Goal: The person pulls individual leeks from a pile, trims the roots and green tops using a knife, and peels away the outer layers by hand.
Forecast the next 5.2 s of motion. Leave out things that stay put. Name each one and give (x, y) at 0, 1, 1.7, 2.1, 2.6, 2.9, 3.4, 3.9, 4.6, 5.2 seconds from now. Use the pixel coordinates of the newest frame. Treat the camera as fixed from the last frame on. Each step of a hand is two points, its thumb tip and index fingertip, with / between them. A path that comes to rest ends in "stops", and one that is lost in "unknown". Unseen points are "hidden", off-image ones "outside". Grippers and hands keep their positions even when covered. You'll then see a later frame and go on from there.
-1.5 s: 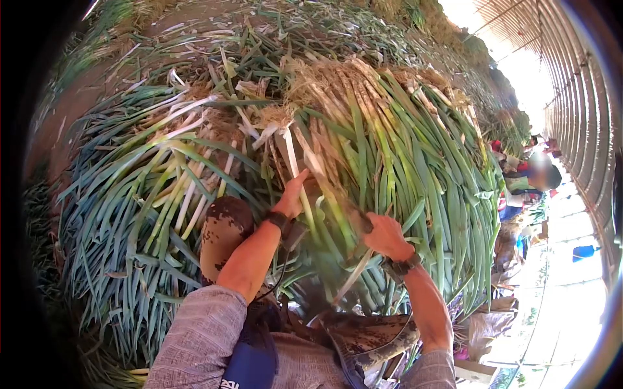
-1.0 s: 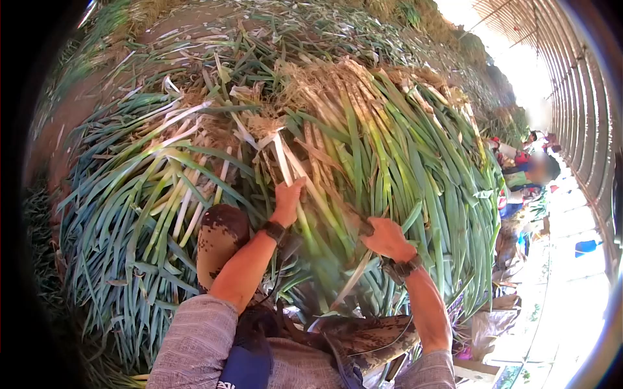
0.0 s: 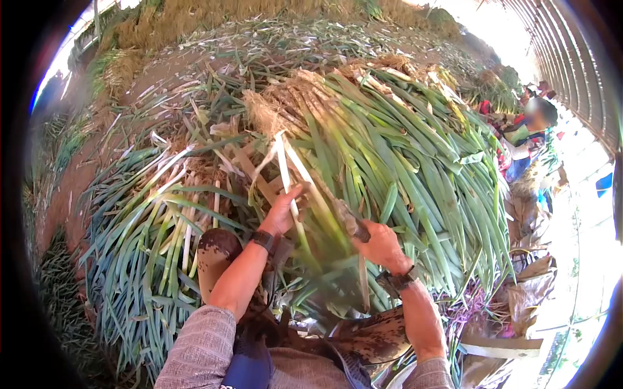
dark-handled knife: (345, 216) (340, 201) (340, 208) (332, 228) (339, 243) (348, 247) (352, 252) (352, 258) (348, 256) (350, 251)
pair of slender leeks: (313, 226) (314, 220) (310, 223) (307, 230) (254, 168) (124, 85) (126, 249) stops
single thin leek: hidden hidden hidden hidden hidden hidden hidden hidden (266, 224) (299, 203)
left hand: (297, 182)/(304, 182) (302, 176)/(307, 185) (300, 192)/(315, 192) (299, 189)/(305, 188) (203, 95)/(213, 109) unknown
right hand: (355, 236)/(361, 225) (346, 220)/(355, 210) (350, 225)/(357, 210) (352, 249)/(355, 233) (357, 272)/(355, 254) (366, 268)/(371, 256) (367, 271)/(371, 259) (365, 271)/(369, 264) (357, 271)/(361, 255) (362, 269)/(368, 260)

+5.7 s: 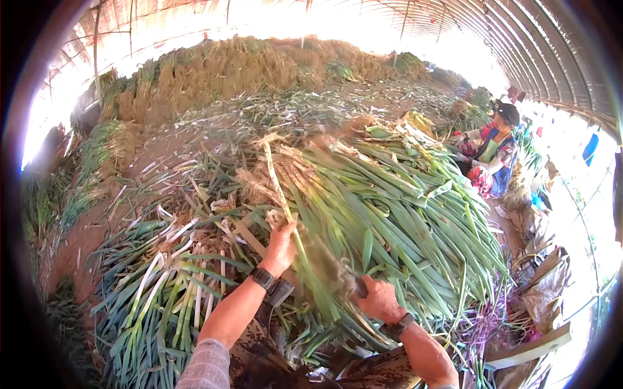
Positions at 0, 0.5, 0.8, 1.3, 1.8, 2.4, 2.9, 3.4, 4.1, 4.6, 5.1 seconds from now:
dark-handled knife: (344, 275) (341, 266) (327, 261) (331, 273) (324, 279) (325, 284) (325, 287) (322, 270) (324, 290) (318, 286) (315, 293)
single thin leek: (299, 243) (296, 240) (295, 243) (291, 253) (288, 246) (286, 245) (284, 244) (290, 242) (286, 252) (282, 251) (277, 271)
left hand: (292, 218)/(295, 215) (292, 210)/(298, 208) (283, 209)/(296, 211) (282, 211)/(286, 211) (276, 208)/(288, 211) (274, 209)/(281, 209) (270, 210)/(274, 211) (282, 209)/(286, 208) (272, 210)/(276, 212) (281, 234)/(279, 235) (279, 255)/(281, 255)
right hand: (354, 292)/(360, 283) (351, 286)/(357, 276) (344, 277)/(349, 266) (345, 287)/(351, 278) (340, 293)/(345, 281) (342, 299)/(345, 287) (339, 301)/(345, 290) (334, 284)/(339, 275) (336, 299)/(341, 291) (327, 292)/(333, 289) (331, 304)/(335, 295)

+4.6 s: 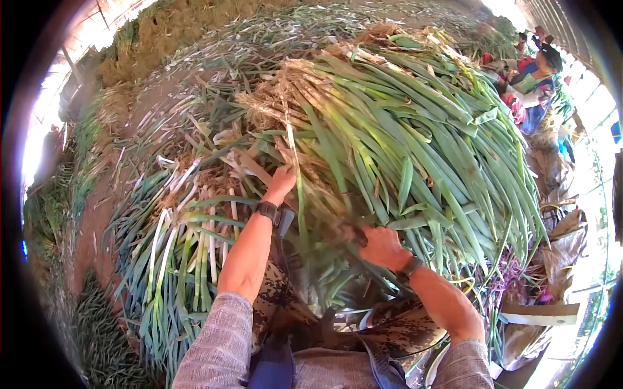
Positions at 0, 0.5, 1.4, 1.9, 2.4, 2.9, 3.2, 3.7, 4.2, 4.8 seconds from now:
dark-handled knife: (345, 230) (342, 238) (343, 242) (345, 236) (346, 253) (353, 257) (349, 256) (345, 256) (344, 240) (351, 217)
single thin leek: (299, 185) (294, 210) (301, 216) (322, 229) (324, 248) (323, 247) (318, 245) (328, 240) (310, 237) (316, 243)
left hand: (296, 165)/(294, 165) (295, 192)/(298, 190) (305, 215)/(305, 214) (331, 244)/(335, 244) (340, 260)/(344, 260) (336, 257)/(338, 257) (329, 255)/(329, 250) (337, 250)/(343, 246) (271, 173)/(286, 174) (295, 184)/(307, 191)
right hand: (356, 238)/(363, 231) (361, 252)/(365, 239) (362, 258)/(370, 248) (362, 251)/(370, 240) (366, 264)/(372, 254) (372, 272)/(377, 261) (367, 271)/(375, 259) (357, 279)/(355, 259) (366, 264)/(370, 243) (369, 237)/(379, 225)

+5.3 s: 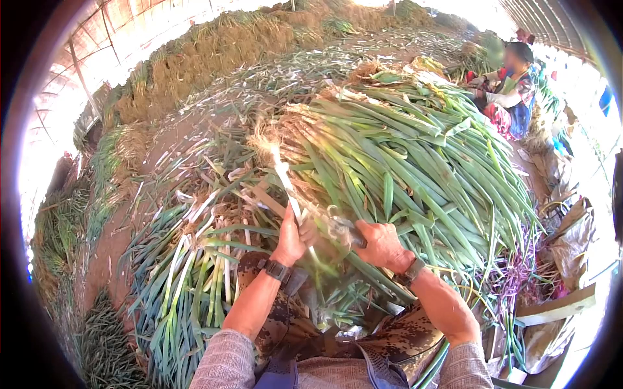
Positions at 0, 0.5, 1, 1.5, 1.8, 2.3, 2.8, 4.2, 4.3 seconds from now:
dark-handled knife: (338, 227) (339, 219) (342, 229) (348, 267) (366, 246) (392, 214) (469, 188) (450, 200) (446, 204)
single thin leek: (310, 245) (310, 251) (293, 208) (306, 124) (514, 200) hidden hidden hidden hidden
pair of thick leeks: hidden hidden hidden hidden hidden (389, 124) (399, 116) (393, 187) (394, 208)
left hand: (287, 197)/(301, 217) (294, 202)/(308, 220) (280, 182)/(279, 171) (295, 61)/(303, 48) (512, 280)/(517, 263) (330, 169)/(319, 160) (403, 112)/(394, 102) (402, 187)/(396, 182) (404, 210)/(404, 196)
right hand: (355, 239)/(361, 229) (356, 233)/(364, 225) (367, 254)/(376, 242) (383, 282)/(384, 273) (383, 267)/(386, 259) (406, 240)/(413, 235) (475, 220)/(484, 217) (466, 230)/(472, 220) (461, 234)/(467, 225)

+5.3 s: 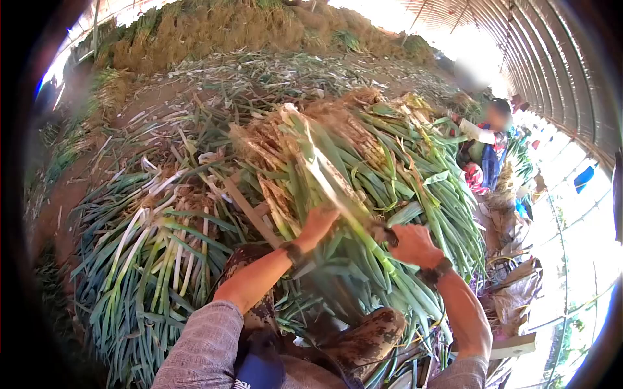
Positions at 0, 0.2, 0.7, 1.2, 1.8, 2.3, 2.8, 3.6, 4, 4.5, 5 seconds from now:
dark-handled knife: (375, 228) (380, 230) (352, 206) (365, 217) (361, 275) (410, 267) (400, 242) (408, 242) (407, 250) (367, 220) (371, 204)
pair of thick leeks: (356, 226) (360, 227) (350, 222) (349, 223) (341, 224) (348, 229) (356, 231) (359, 233) (347, 228) (343, 224) (338, 209)
left hand: (338, 207)/(338, 208) (339, 194)/(336, 197) (340, 196)/(336, 205) (319, 193)/(320, 194) (299, 180)/(308, 184) (332, 207)/(334, 209) (355, 216)/(359, 215) (354, 202)/(356, 207) (334, 192)/(337, 195) (335, 198)/(341, 201) (320, 176)/(324, 177)
right hand: (388, 241)/(393, 235) (391, 244)/(399, 239) (367, 217)/(371, 207) (381, 237)/(386, 230) (381, 293)/(385, 282) (425, 283)/(434, 279) (413, 254)/(419, 250) (424, 264)/(433, 262) (422, 269)/(426, 263) (387, 230)/(391, 225) (388, 219)/(391, 214)

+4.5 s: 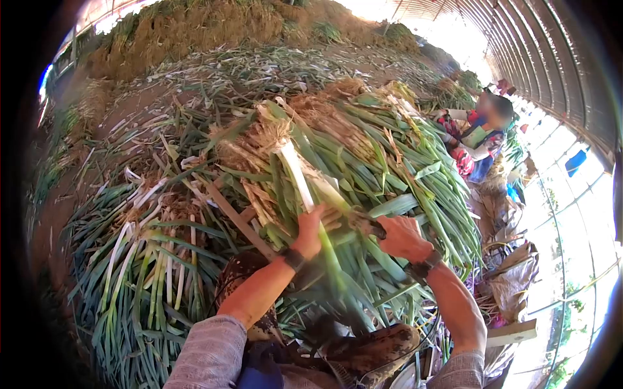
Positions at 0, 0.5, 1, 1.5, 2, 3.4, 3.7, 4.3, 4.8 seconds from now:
dark-handled knife: (359, 221) (362, 204) (404, 238) (381, 199) (361, 178) (359, 173) (374, 195) (409, 263) (379, 257)
pair of thick leeks: (334, 226) (327, 210) (329, 208) (336, 206) (335, 202) (344, 213) (343, 217) (317, 211) (99, 116)
left hand: (323, 199)/(330, 201) (306, 176)/(310, 177) (313, 165)/(315, 167) (320, 163)/(332, 168) (321, 167)/(330, 168) (328, 172)/(332, 168) (333, 175)/(335, 173) (285, 149)/(291, 147) unknown
right hand: (381, 231)/(385, 225) (381, 219)/(384, 213) (423, 252)/(424, 248) (396, 218)/(402, 208) (376, 194)/(382, 183) (375, 188)/(380, 181) (394, 214)/(399, 210) (424, 286)/(425, 280) (395, 281)/(398, 272)

